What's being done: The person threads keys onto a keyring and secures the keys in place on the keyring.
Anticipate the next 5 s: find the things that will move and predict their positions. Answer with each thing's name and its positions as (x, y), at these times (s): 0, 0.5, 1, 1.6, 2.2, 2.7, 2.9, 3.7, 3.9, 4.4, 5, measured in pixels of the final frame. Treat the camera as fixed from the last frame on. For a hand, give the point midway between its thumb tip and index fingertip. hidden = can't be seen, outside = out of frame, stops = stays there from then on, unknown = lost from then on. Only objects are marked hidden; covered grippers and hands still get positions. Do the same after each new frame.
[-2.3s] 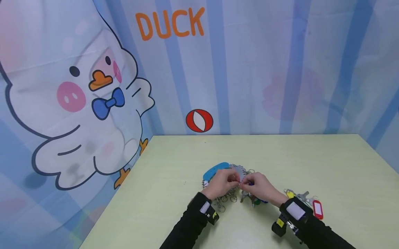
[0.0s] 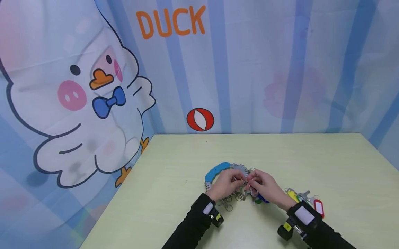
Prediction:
right hand: (244, 176) (243, 179) (245, 175) (245, 175) (240, 182) stops

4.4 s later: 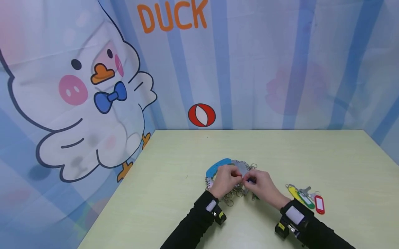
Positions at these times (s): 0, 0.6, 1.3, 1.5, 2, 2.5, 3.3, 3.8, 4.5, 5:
key with blue tag: (252, 182) (252, 181) (254, 190) (254, 189) (254, 186) (254, 182) (255, 183) (255, 188) (255, 185) (255, 180)

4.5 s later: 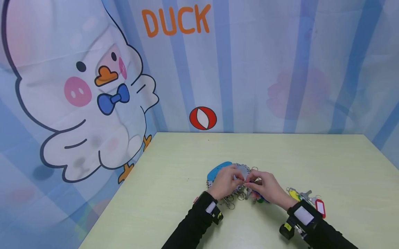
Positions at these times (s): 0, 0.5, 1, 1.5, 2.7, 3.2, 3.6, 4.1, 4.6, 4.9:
key with blue tag: (256, 188) (256, 183) (258, 180) (259, 181) (259, 181) (259, 182) (263, 185) (261, 195) stops
key with green tag: (305, 198) (305, 198) (305, 198) (305, 198) (305, 198) (305, 198) (305, 198) (305, 198) (305, 198) (310, 208)
left hand: (240, 177) (240, 179) (243, 182) (244, 181) (244, 181) (243, 183) (240, 189) (242, 191) (243, 189) (242, 185)
right hand: (241, 180) (245, 177) (253, 176) (254, 177) (254, 177) (255, 178) (259, 181) (276, 178) (296, 186) (292, 193)

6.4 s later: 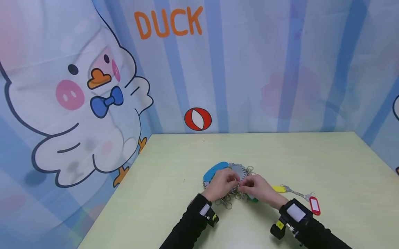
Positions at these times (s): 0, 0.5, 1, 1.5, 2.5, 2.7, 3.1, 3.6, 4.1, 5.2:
key with green tag: (252, 196) (252, 196) (253, 196) (251, 197) (252, 196) (252, 196) (252, 194) (247, 195) (240, 196) (249, 195)

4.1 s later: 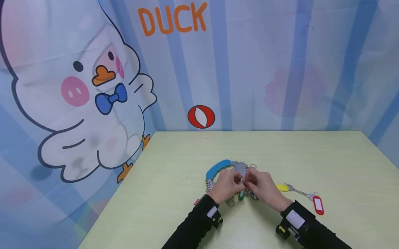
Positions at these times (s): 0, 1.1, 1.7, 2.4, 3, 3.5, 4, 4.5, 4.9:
key with green tag: (243, 194) (251, 193) (252, 193) (252, 193) (251, 194) (251, 184) (253, 181) (257, 182) (256, 182)
right hand: (241, 178) (240, 176) (239, 177) (240, 176) (240, 180) (239, 178) (247, 171) stops

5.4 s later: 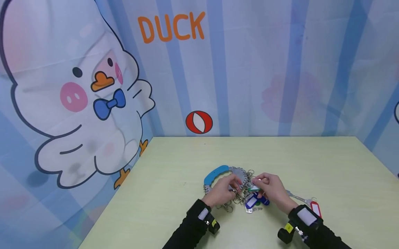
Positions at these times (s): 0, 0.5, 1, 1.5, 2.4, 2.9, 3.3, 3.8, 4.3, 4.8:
key with green tag: (254, 187) (255, 187) (255, 187) (256, 188) (260, 196) (262, 199) stops
key with red tag: (315, 208) (315, 208) (315, 208) (315, 208) (315, 208) (315, 208) (318, 212) (319, 212) (307, 200) (295, 188)
left hand: (234, 185) (233, 184) (233, 184) (232, 184) (234, 189) (231, 193) (234, 194) (233, 196) (235, 191) (237, 187)
right hand: (249, 176) (248, 175) (248, 176) (248, 176) (255, 182) (289, 185) (302, 191) (309, 194) unknown

